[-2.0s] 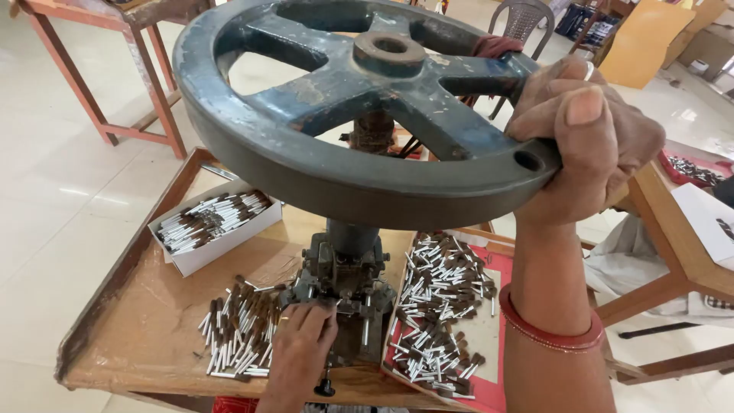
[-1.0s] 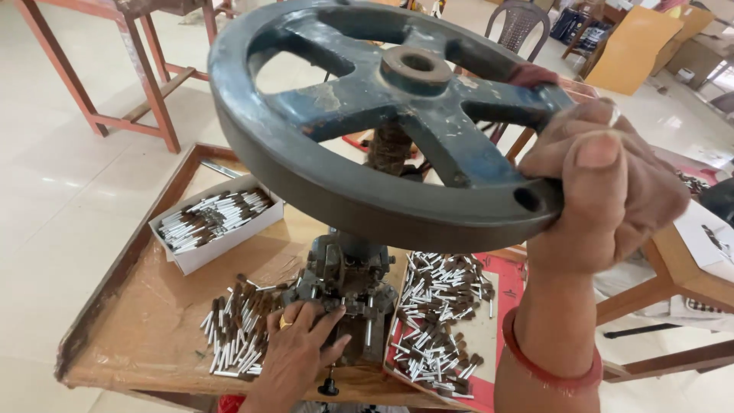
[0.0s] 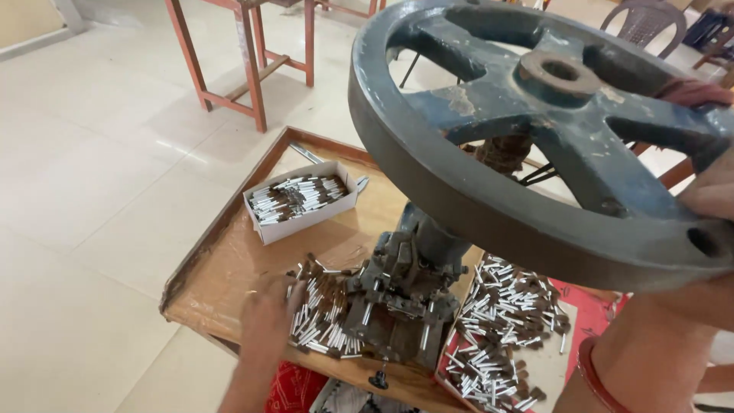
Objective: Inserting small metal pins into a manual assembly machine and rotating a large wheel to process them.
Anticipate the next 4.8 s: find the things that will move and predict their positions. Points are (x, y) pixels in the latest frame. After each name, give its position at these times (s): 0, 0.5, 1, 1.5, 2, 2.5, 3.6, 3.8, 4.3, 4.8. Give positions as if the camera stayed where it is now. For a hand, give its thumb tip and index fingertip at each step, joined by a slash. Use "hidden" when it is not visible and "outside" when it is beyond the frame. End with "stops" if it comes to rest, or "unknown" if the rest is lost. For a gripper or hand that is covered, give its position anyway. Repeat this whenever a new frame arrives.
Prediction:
large blue press wheel: (555, 92) (568, 91) (587, 90) (613, 100) (576, 96) (565, 90) (579, 92) (575, 93) (593, 98) (571, 97)
metal pin with brown tip: hidden (349, 297) (415, 300) (446, 315) (479, 333) hidden hidden hidden hidden hidden
metal pin with brown tip: hidden (291, 277) (291, 277) (291, 277) (291, 277) (274, 283) (414, 296) (425, 301) hidden hidden
left hand: (301, 284)/(294, 286) (344, 307)/(342, 296) (416, 338)/(408, 292) (394, 320)/(407, 301) (471, 358)/(480, 339) (267, 289)/(265, 283) (418, 318)/(402, 299) (419, 344)/(409, 296) (397, 328)/(404, 306) (434, 345)/(418, 348)
right hand: (639, 188)/(669, 191) outside outside (573, 215)/(562, 214) (723, 219)/(715, 213) outside/(710, 215) outside/(718, 195) outside (515, 186)/(518, 232) outside/(698, 216)

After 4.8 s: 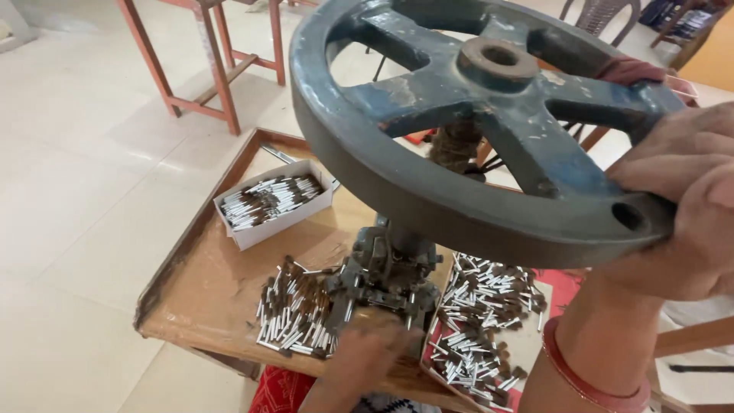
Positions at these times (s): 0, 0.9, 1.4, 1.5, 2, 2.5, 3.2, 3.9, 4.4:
large blue press wheel: (494, 76) (484, 74) (481, 75) (484, 72) (494, 76) (495, 80) (472, 76) (492, 86) (492, 77)
metal pin with brown tip: hidden (310, 293) (358, 308) (375, 299) (390, 295) hidden hidden hidden hidden
metal pin with brown tip: hidden (247, 293) (247, 293) (247, 293) (247, 293) (247, 293) (235, 303) (381, 302) (391, 296)
left hand: (413, 334)/(398, 338) (303, 304)/(303, 289) (349, 320)/(348, 308) (370, 315)/(367, 306) (397, 339)/(383, 292) (386, 325)/(386, 300) (236, 315)/(230, 304) (382, 313)/(375, 308) (391, 338)/(380, 298)
right hand: (673, 185)/(620, 177) (722, 151)/(647, 160) (668, 158)/(633, 157) (709, 157)/(647, 159) outside/(651, 166) (366, 145)/(417, 212) (639, 185)/(587, 181) outside/(659, 187) (732, 148)/(634, 167)

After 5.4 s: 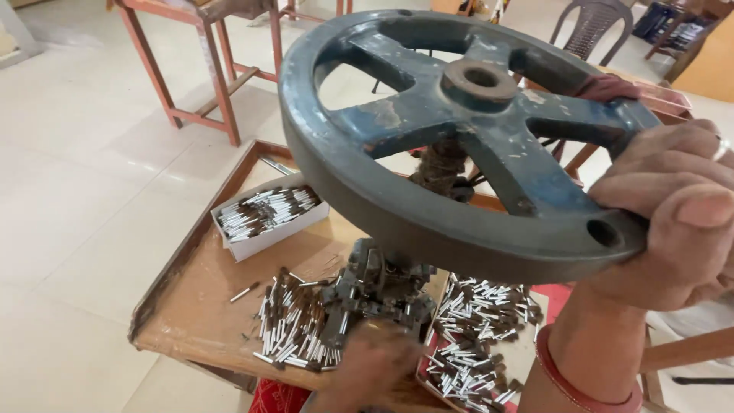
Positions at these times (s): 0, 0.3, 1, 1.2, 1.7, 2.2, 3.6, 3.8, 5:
large blue press wheel: (476, 96) (485, 93) (484, 97) (494, 95) (482, 110) (477, 103) (504, 98) (500, 94) (477, 101)
metal pin with brown tip: (244, 291) (249, 292) (380, 307) (387, 309) hidden hidden hidden hidden hidden
metal pin with brown tip: hidden hidden hidden hidden hidden hidden (315, 303) (315, 303) (253, 313)
left hand: (424, 351)/(413, 341) (235, 300)/(233, 294) (396, 333)/(379, 299) (394, 354)/(383, 311) (387, 332)/(382, 315) (331, 319)/(317, 329) (390, 353)/(384, 307) (392, 353)/(384, 307) (247, 324)/(244, 318)
right hand: (655, 197)/(609, 192) (649, 198)/(609, 185) (717, 178)/(656, 190) (730, 176)/(663, 197) (587, 260)/(546, 211) (561, 206)/(616, 187) (719, 195)/(607, 192) (733, 193)/(609, 189) (615, 204)/(601, 187)

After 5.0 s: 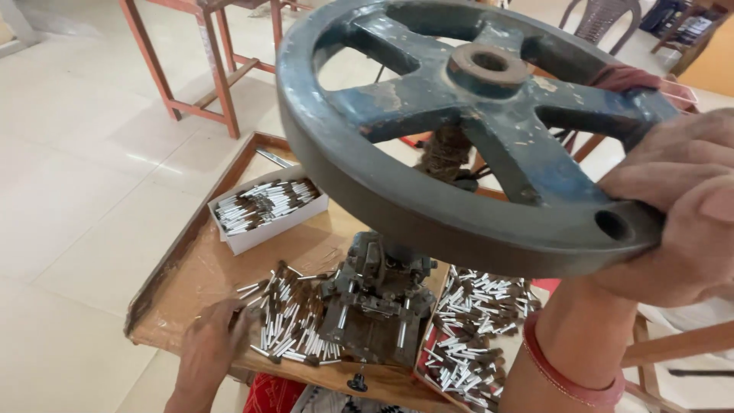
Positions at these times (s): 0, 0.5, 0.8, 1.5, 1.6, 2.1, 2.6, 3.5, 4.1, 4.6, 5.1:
large blue press wheel: (486, 83) (490, 76) (494, 77) (506, 81) (491, 81) (482, 77) (477, 77) (485, 80) (481, 76) (491, 79) (481, 81)
metal pin with brown tip: (249, 303) (421, 295) (425, 292) (421, 304) (420, 306) (413, 291) hidden hidden hidden hidden hidden
metal pin with brown tip: hidden (260, 286) (260, 286) (260, 286) (260, 286) (260, 286) (260, 286) (252, 281) (372, 301) (392, 296) hidden
left hand: (244, 313)/(240, 307) (390, 314)/(375, 301) (387, 345)/(378, 301) (391, 322)/(378, 303) (391, 317)/(391, 301) (402, 337)/(380, 299) (387, 343)/(375, 326) (245, 287)/(239, 287) (361, 315)/(358, 308) (386, 341)/(375, 297) (375, 326)/(380, 298)
right hand: (631, 193)/(615, 176) outside/(681, 178) outside/(667, 182) (713, 197)/(608, 215) outside/(678, 181) outside/(660, 148) (717, 152)/(647, 167) (728, 164)/(645, 172) outside/(659, 174) outside/(651, 168) (334, 158)/(404, 221)

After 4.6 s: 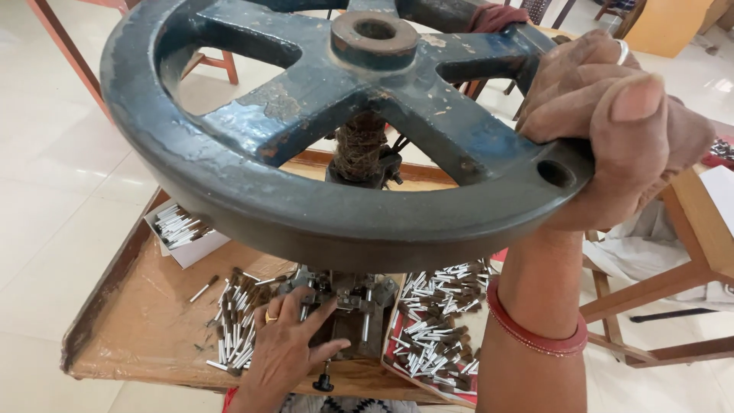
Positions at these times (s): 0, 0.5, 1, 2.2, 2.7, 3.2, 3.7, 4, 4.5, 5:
large blue press wheel: (374, 54) (328, 54) (357, 61) (372, 60) (324, 63) (385, 69) (374, 64) (365, 60) (359, 70) (361, 56)
metal pin with brown tip: (204, 288) (204, 288) (204, 288) (339, 300) hidden hidden hidden hidden hidden hidden
metal pin with brown tip: hidden hidden hidden hidden hidden hidden (186, 325) (305, 324) (336, 303) hidden
left hand: (345, 344)/(328, 300) (334, 329)/(335, 300) (412, 365)/(413, 336) (349, 345)/(331, 300) (337, 326)/(338, 300) (346, 361)/(332, 361) (184, 331)/(181, 326) (296, 334)/(294, 325) (346, 348)/(330, 301) (330, 336)/(341, 313)
right hand: (623, 109)/(550, 133) (158, 168)/(282, 228) (613, 144)/(535, 162) (619, 118)/(554, 138) (265, 175)/(328, 204) (503, 182)/(522, 162) unknown

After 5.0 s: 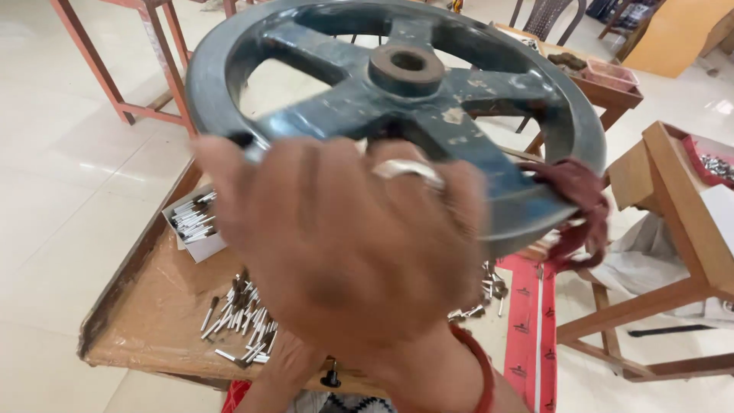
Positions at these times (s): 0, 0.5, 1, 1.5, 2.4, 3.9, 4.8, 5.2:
large blue press wheel: (405, 81) (393, 89) (400, 83) (399, 83) (369, 98) (404, 81) (400, 99) (395, 72)
metal pin with brown tip: (210, 313) (210, 313) (199, 310) (346, 302) hidden hidden hidden hidden
metal pin with brown tip: hidden hidden hidden (207, 343) (207, 343) (353, 296) hidden hidden
left hand: (334, 337)/(345, 316) (406, 368)/(411, 349) (205, 325)/(199, 325) (348, 315)/(333, 307) (341, 336)/(344, 311) (358, 334)/(337, 299) (390, 352)/(404, 333) (202, 344)/(198, 341)
right hand: (280, 152)/(348, 218) (560, 177)/(528, 174) (500, 201)/(512, 176) (593, 161)/(566, 144) (372, 191)/(386, 213) (625, 163)/(584, 164) (585, 157)/(566, 160) (474, 207)/(501, 174)

